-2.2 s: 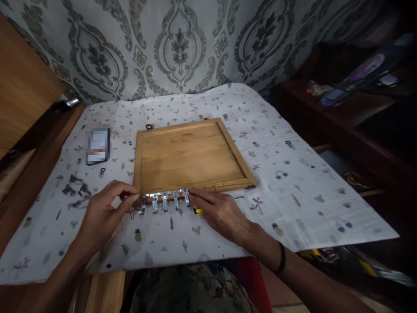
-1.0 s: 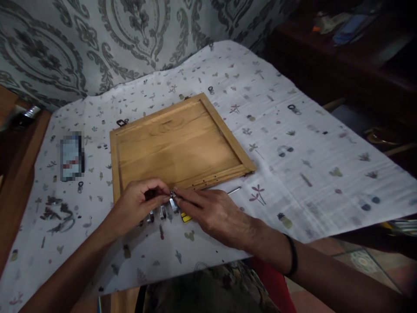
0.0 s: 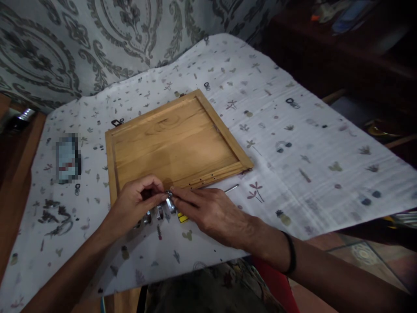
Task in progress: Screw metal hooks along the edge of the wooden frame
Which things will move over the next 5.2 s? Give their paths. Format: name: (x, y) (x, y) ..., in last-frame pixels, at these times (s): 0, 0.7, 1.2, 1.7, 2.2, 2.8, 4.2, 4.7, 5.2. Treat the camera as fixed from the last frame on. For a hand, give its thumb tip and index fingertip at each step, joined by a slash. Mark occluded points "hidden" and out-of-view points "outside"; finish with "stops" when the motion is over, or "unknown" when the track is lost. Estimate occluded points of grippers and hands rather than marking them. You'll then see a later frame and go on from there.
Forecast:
yellow and black screwdriver: (184, 217) (184, 217) (184, 217) (184, 217) (184, 217) (184, 217) (184, 217) (189, 178) (175, 180)
silver metal hook rail: (160, 209) (159, 209) (158, 210) (158, 210) (157, 211) (147, 202) (137, 205) stops
left hand: (168, 193)/(162, 197) (165, 190)/(162, 197) (153, 196)/(174, 191) (152, 196)/(169, 198) (152, 198)/(169, 196) (166, 219)/(168, 207) (164, 211)/(171, 204) stops
right hand: (185, 204)/(173, 201) (186, 203)/(172, 200) (185, 203)/(172, 202) (187, 203)/(171, 201) (187, 202)/(171, 201) (185, 202)/(170, 202) (189, 204)/(170, 203) (182, 162)/(188, 180) (162, 167)/(178, 184)

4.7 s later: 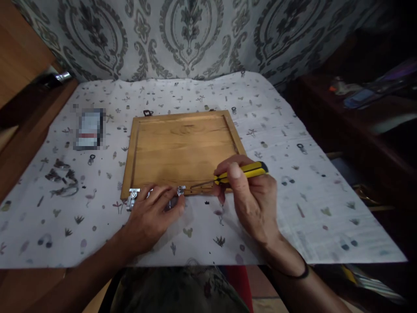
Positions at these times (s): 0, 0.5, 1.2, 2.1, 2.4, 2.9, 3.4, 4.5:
yellow and black screwdriver: (229, 177) (213, 175) (207, 175) (193, 169) (186, 177) (180, 179) (180, 180) (165, 186)
silver metal hook rail: (152, 190) (150, 191) (142, 190) (141, 191) (141, 191) (140, 191) (140, 192) (144, 192)
right hand: (230, 162)/(219, 180) (210, 161)/(206, 181) (193, 166)/(200, 183) (177, 181)/(185, 170) (175, 186)/(184, 180) (171, 182)/(187, 173) (172, 178)/(198, 169) (178, 175)/(178, 155)

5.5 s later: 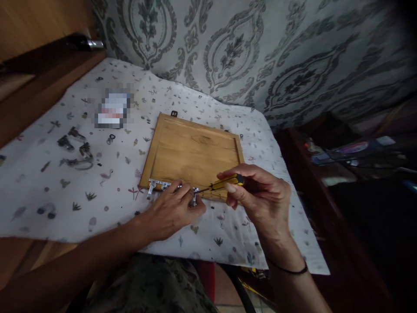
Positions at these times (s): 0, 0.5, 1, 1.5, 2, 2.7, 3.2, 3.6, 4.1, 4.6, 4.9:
yellow and black screwdriver: (222, 183) (227, 180) (225, 178) (222, 178) (219, 175) (219, 179) (220, 178) (220, 180) (224, 180) stops
right hand: (222, 184)/(227, 176) (235, 171)/(238, 171) (232, 170)/(233, 171) (221, 172)/(232, 167) (225, 173)/(225, 159) (218, 172)/(228, 171) (222, 173)/(225, 169) (222, 176)/(227, 175) (221, 181)/(226, 172) (225, 183)/(225, 165) (222, 182)/(226, 176)

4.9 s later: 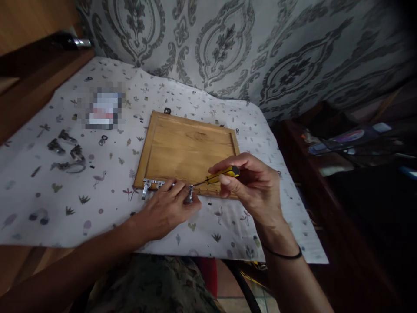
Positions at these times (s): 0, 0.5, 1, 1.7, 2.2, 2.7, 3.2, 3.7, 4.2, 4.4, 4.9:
right hand: (214, 178)/(219, 171) (228, 168)/(229, 168) (218, 172)/(221, 171) (216, 176)/(225, 174) (212, 183)/(212, 171) (211, 180)/(212, 164) (210, 177)/(216, 180) (208, 182)/(212, 180) (216, 184)/(209, 175) (207, 182)/(213, 181) (214, 181)/(214, 181)

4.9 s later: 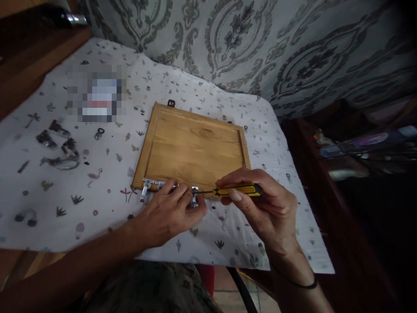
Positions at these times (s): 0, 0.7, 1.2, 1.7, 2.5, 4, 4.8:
yellow and black screwdriver: (230, 190) (237, 190) (233, 185) (230, 188) (232, 191) (228, 193) (246, 187)
right hand: (224, 188)/(224, 187) (242, 192)/(230, 188) (227, 186)/(224, 182) (221, 190)/(223, 183) (231, 196)/(222, 178) (220, 188)/(215, 188) (251, 183)/(239, 178)

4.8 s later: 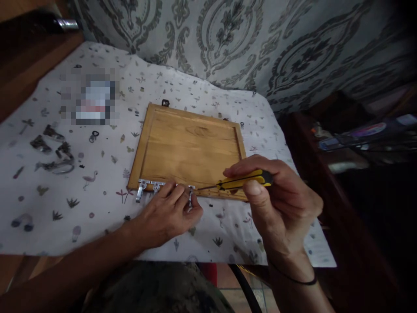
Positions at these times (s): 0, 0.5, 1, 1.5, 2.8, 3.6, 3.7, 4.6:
yellow and black screwdriver: (235, 183) (224, 181) (220, 183) (219, 181) (215, 180) (220, 182) (218, 180) (219, 179)
right hand: (238, 179)/(228, 174) (227, 177)/(220, 175) (210, 186)/(218, 182) (212, 184)/(219, 181) (210, 189)/(203, 172) (208, 190)/(210, 185) (203, 185)/(215, 187) (205, 184)/(203, 182)

